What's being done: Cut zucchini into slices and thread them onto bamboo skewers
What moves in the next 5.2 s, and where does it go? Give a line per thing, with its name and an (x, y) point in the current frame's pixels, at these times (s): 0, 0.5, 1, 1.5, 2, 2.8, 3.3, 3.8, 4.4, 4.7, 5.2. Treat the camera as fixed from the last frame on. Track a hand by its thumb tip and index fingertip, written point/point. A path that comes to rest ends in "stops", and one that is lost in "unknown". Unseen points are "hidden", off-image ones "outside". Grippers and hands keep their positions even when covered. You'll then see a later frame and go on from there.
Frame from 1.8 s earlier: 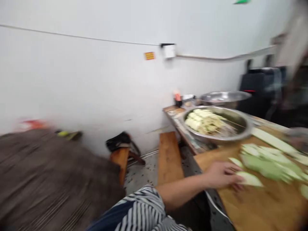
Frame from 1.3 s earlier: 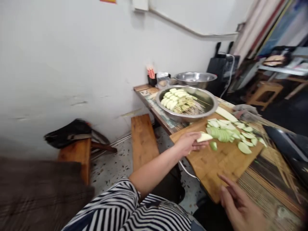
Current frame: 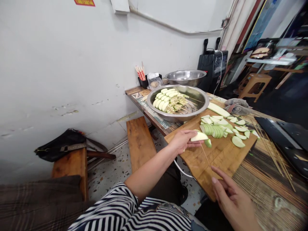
bamboo skewer: (208, 162) (217, 175) (220, 175) (219, 169) (218, 170) (214, 166) (218, 175) (215, 175) (213, 168) (216, 170) (215, 170)
large half-moon zucchini slice: (199, 137) (211, 134) (213, 136) (212, 133) (212, 135) (211, 138) (206, 138) (210, 142) stops
left hand: (197, 133)/(200, 133) (209, 130)/(212, 131) (212, 132)/(215, 133) (211, 130)/(214, 130) (211, 131)/(214, 131) (208, 133)/(211, 133) (203, 132)/(207, 133) (209, 136)/(211, 137) (206, 138)/(209, 138) (206, 137)/(209, 137) (209, 138)/(210, 140)
right hand: (212, 181)/(210, 169) (216, 173)/(210, 167) (220, 172)/(210, 166) (217, 165)/(211, 161) (217, 162)/(208, 161) (208, 163)/(208, 164) (214, 160)/(206, 158) (210, 166)/(205, 163) (214, 173)/(211, 161) (216, 170)/(209, 158) (213, 170)/(208, 162)

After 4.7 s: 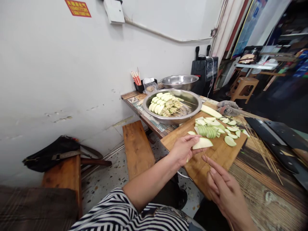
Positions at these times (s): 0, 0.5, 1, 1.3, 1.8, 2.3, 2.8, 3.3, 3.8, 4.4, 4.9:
left hand: (199, 137)/(202, 137) (202, 139)/(203, 140) (202, 138)/(202, 138) (201, 136)/(201, 137) (200, 139)/(203, 139) (201, 131)/(203, 138) (202, 134)/(202, 141) (199, 135)/(203, 139) (202, 137)/(205, 142) (207, 140)/(206, 143) (204, 138)/(204, 140)
right hand: (210, 168)/(203, 157) (207, 168)/(202, 161) (210, 174)/(206, 164) (208, 175)/(204, 165) (206, 170)/(202, 163) (206, 166)/(201, 159) (209, 174)/(204, 163) (212, 170)/(203, 168) (210, 170)/(202, 164) (210, 171)/(205, 162) (210, 181)/(205, 172)

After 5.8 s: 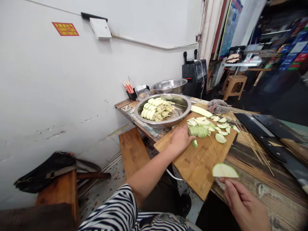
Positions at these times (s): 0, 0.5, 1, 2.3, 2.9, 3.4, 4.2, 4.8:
bamboo skewer: (219, 162) (216, 161) (214, 163) (218, 166) (198, 172) (198, 171) stops
large half-moon zucchini slice: (225, 171) (222, 170) (220, 172) (225, 174) (203, 180) (204, 181) (206, 182) (203, 181)
left hand: (194, 136)/(189, 127) (193, 137)/(191, 129) (190, 140)/(190, 131) (189, 143)/(193, 133) (178, 136)/(185, 133) (178, 135)/(184, 133) (180, 135)/(185, 134) (186, 133)/(188, 133)
right hand: (225, 184)/(220, 179) (222, 183)/(218, 180) (220, 184)/(216, 181) (225, 188)/(221, 184) (204, 193)/(200, 193) (206, 194)/(201, 193) (207, 198)/(203, 195) (204, 195)/(199, 194)

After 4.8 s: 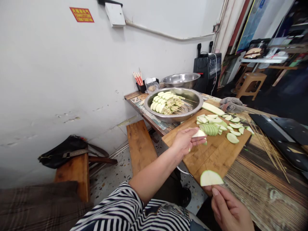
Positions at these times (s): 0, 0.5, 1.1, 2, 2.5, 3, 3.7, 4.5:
bamboo skewer: (208, 168) (209, 167) (210, 167) (208, 165) (210, 165) (220, 160) (222, 161) (224, 163)
large half-moon zucchini slice: (211, 178) (213, 177) (213, 176) (212, 174) (214, 173) (223, 168) (225, 169) (227, 171)
half-moon zucchini slice: (199, 134) (200, 135) (202, 137) (202, 138) (206, 143) (219, 155) (221, 156) (223, 159)
left hand: (197, 129)/(200, 130) (199, 130)/(201, 131) (201, 132)/(203, 133) (201, 133)/(204, 135) (205, 140)/(208, 141) (212, 141)/(211, 142) (209, 137)/(202, 134) unknown
right hand: (212, 191)/(205, 190) (214, 188)/(205, 189) (213, 186)/(206, 189) (212, 186)/(205, 189) (214, 184)/(207, 183) (222, 179)/(217, 177) (225, 179)/(218, 175) (227, 184)/(222, 178)

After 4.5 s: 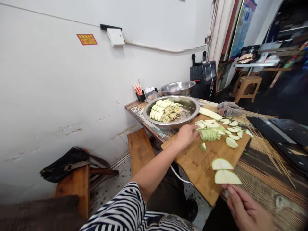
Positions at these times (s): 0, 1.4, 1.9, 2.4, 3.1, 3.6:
bamboo skewer: (223, 169) (208, 172) stops
large half-moon zucchini slice: (227, 177) (213, 181) stops
half-moon zucchini slice: (222, 164) (207, 168) stops
half-moon zucchini slice: hidden (192, 137) (192, 136) (193, 137) (197, 139) (198, 140)
right hand: (227, 191)/(223, 186) (214, 194)/(211, 193) (214, 195)/(212, 193) (215, 194)/(211, 195) (215, 191)/(209, 191) (215, 192)/(209, 190)

